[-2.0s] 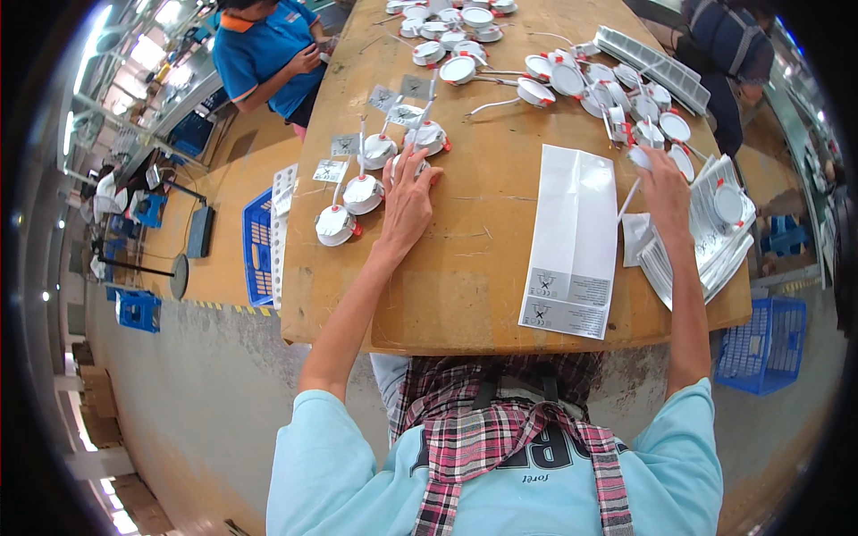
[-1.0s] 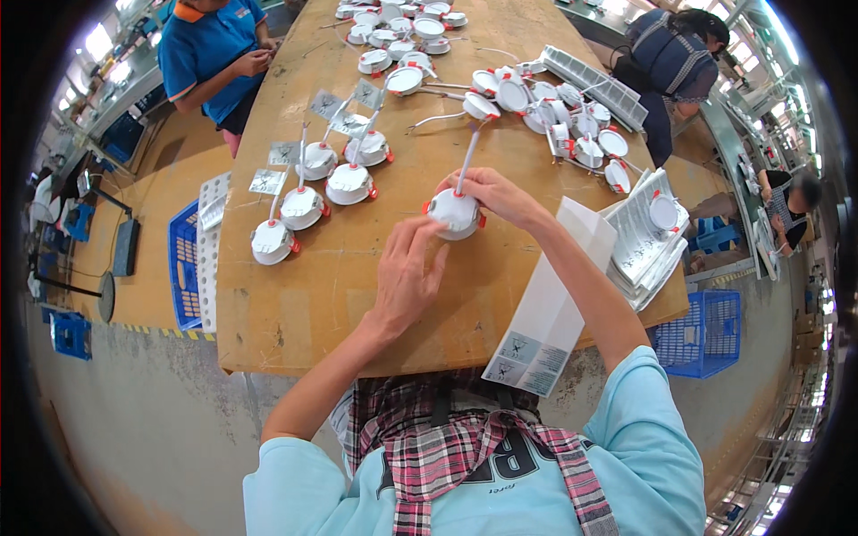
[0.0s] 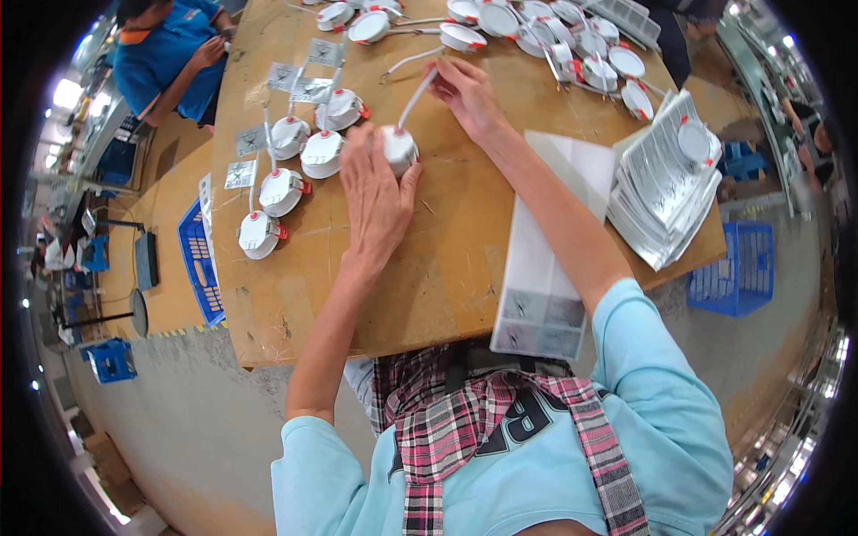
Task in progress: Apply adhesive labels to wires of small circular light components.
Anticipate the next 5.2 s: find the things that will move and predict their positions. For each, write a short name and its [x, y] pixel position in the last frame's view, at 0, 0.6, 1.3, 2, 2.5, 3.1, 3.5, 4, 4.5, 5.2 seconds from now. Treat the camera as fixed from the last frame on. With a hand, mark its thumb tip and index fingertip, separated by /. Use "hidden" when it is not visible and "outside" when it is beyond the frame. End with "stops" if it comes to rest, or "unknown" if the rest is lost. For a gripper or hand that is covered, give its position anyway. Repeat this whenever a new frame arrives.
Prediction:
round white downlight with wire and red clips: [394, 150] [398, 151] [389, 164] [389, 164] [389, 164] [389, 164] [389, 164] [389, 164] [394, 184] [403, 233]
white label backing sheet: [550, 248] [540, 212] [531, 182] [519, 164] [515, 148] [520, 152] [519, 144] [520, 178] [529, 186] [529, 186]
silver printed adhesive label: [543, 310] [543, 310] [543, 310] [527, 216] [525, 211] [524, 211] [526, 211] [678, 128] [589, 174] [430, 201]
right hand: [444, 61]/[430, 68] [408, 51]/[395, 51] [511, 148]/[502, 149] [490, 195]/[497, 185] [491, 193]/[501, 185] [489, 195]/[497, 182] [494, 191]/[500, 183] [665, 124]/[659, 113] [564, 114]/[561, 106] [466, 171]/[463, 147]

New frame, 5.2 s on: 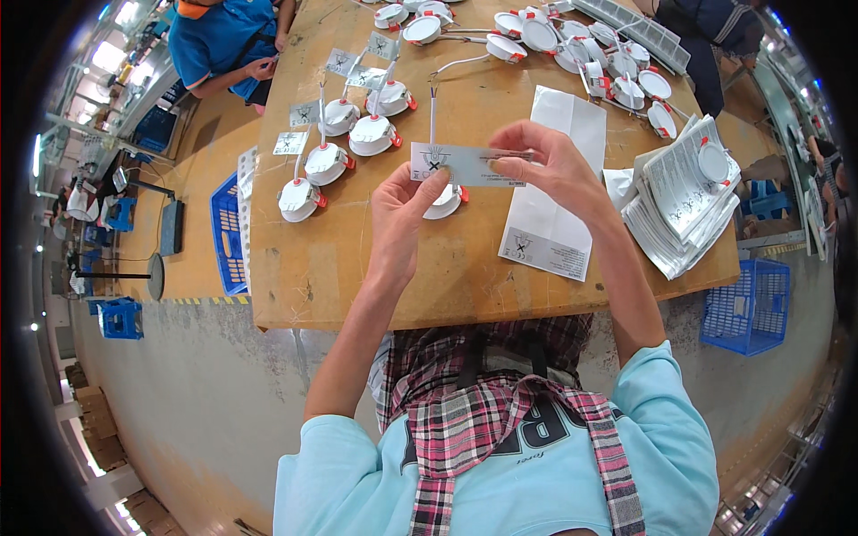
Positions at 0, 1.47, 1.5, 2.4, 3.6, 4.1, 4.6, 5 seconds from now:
round white downlight with wire and red clips: [440, 198] [440, 198] [440, 198] [440, 198] [452, 208] stops
silver printed adhesive label: [468, 165] [446, 154] [446, 154] [448, 153] [468, 146] [483, 174] [494, 194] [466, 180]
left hand: [442, 171]/[447, 165] [417, 144]/[421, 144] [419, 144]/[423, 144] [422, 144]/[426, 144] [466, 185]/[409, 133] [452, 173]/[423, 134] [386, 158]/[436, 144] [440, 175]/[446, 168]
right hand: [499, 158]/[498, 139] [477, 151]/[481, 144] [477, 151]/[482, 143] [480, 148]/[483, 139] [484, 146]/[486, 139] [496, 173]/[496, 161] [516, 182]/[505, 167] [500, 176]/[499, 166]

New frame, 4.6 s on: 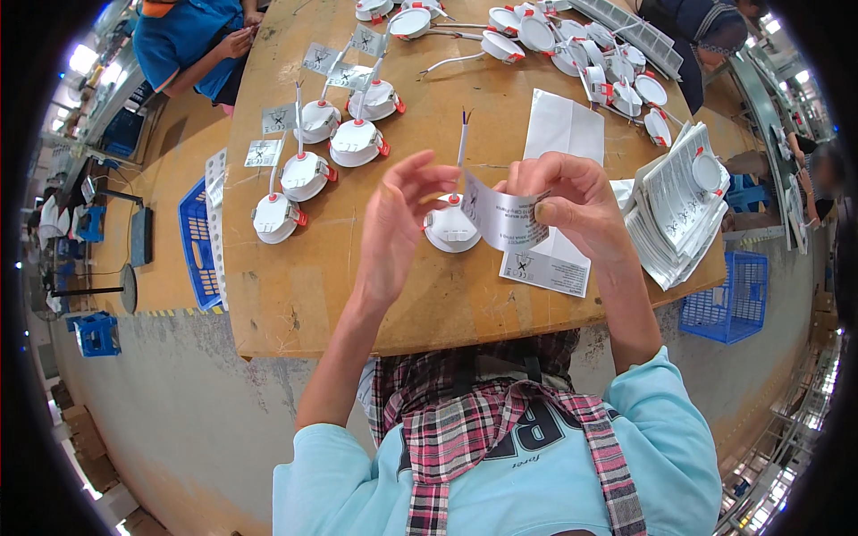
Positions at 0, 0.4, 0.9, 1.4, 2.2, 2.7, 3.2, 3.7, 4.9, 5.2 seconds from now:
silver printed adhesive label: [503, 217] [469, 198] [464, 164] [462, 158] [459, 160] [458, 155] [453, 145] [454, 147] [444, 172] [446, 166]
left hand: [383, 177]/[433, 156] [444, 196]/[447, 185] [445, 153]/[443, 152] [441, 147]/[441, 147] [435, 149]/[436, 148] [445, 146]/[446, 149] [405, 145]/[391, 133] [460, 211]/[444, 192] [476, 113]/[505, 132] [469, 141]/[474, 145]
right hand: [534, 210]/[519, 190] [510, 196]/[506, 184] [502, 166]/[503, 155] [499, 160]/[501, 148] [491, 158]/[497, 144] [469, 157]/[477, 130] [462, 162]/[471, 143] [460, 167]/[473, 150] [471, 169]/[480, 157] [472, 166]/[481, 154]

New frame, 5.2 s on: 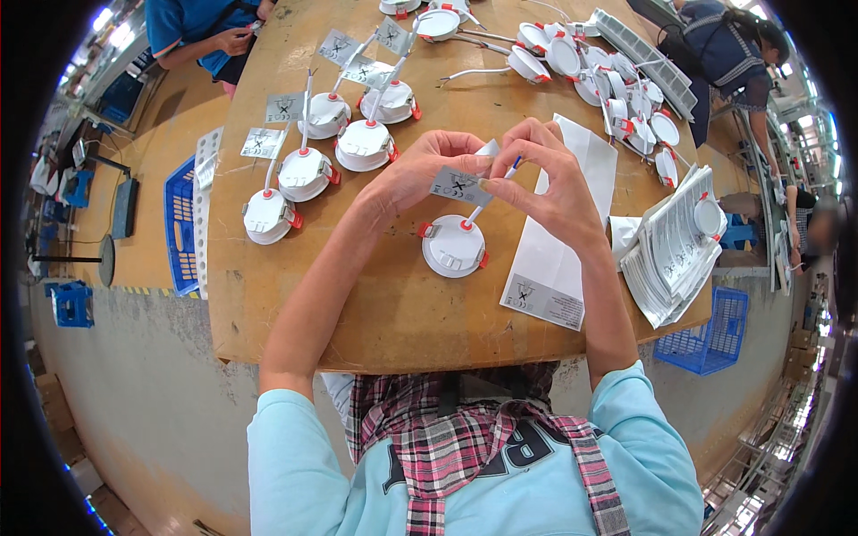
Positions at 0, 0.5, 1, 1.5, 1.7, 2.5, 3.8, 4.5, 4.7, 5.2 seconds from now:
silver printed adhesive label: [461, 185] [465, 167] [467, 165] [466, 164] [468, 165] [466, 164] [462, 165] [466, 166] [463, 165] [494, 189]
left hand: [489, 162]/[491, 165] [448, 152]/[459, 153] [445, 157]/[456, 154] [442, 158]/[456, 154] [442, 159]/[459, 155] [439, 163]/[454, 152] [445, 145]/[454, 144] [452, 169]/[452, 147] [459, 192]/[457, 161] [460, 220]/[486, 184]
right hand: [491, 190]/[502, 178] [489, 172]/[499, 166] [492, 162]/[499, 161] [493, 158]/[496, 157] [493, 157]/[496, 157] [493, 156]/[496, 156] [485, 157]/[490, 150] [540, 140]/[543, 126] [515, 185]/[508, 180] [525, 189]/[497, 200]

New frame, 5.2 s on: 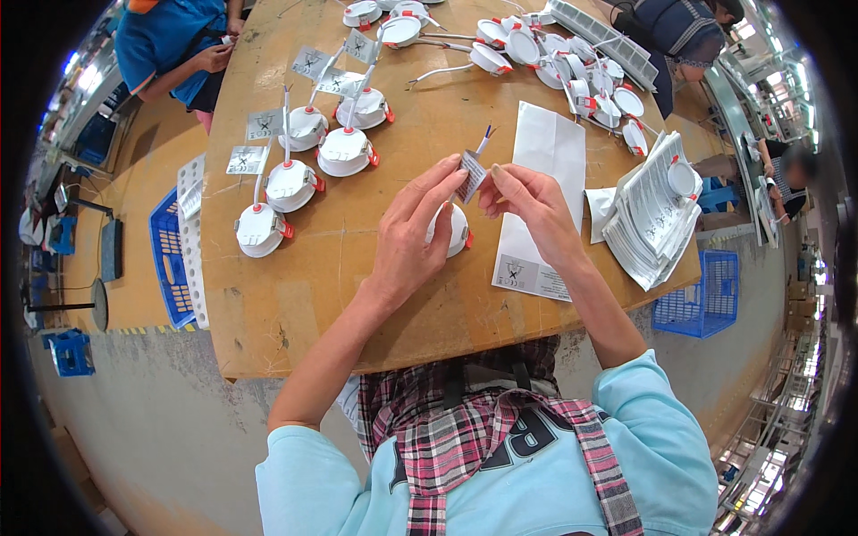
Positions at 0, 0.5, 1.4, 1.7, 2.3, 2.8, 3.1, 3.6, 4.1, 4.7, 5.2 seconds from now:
round white downlight with wire and red clips: [449, 230] [449, 230] [449, 230] [449, 230] [449, 230] [449, 230] [449, 230] [445, 216] [446, 216] [448, 215] [448, 204]
silver printed adhesive label: [471, 176] [477, 163] [468, 165] [448, 161] [445, 155] [444, 154] [440, 152] [443, 152] [440, 153] [444, 152] [449, 150]
left hand: [442, 210]/[463, 171] [450, 210]/[472, 178] [449, 202]/[460, 173] [433, 183]/[431, 167] [424, 177]/[427, 166] [423, 177]/[427, 167] [419, 169]/[421, 165] [421, 173]/[421, 166] [415, 178]/[413, 172] [423, 172]/[417, 168] [427, 173]/[424, 168]
right hand: [500, 171]/[475, 186] [501, 155]/[487, 170] [484, 167]/[473, 173] [457, 163]/[446, 170] [451, 159]/[438, 169] [449, 161]/[439, 171] stops

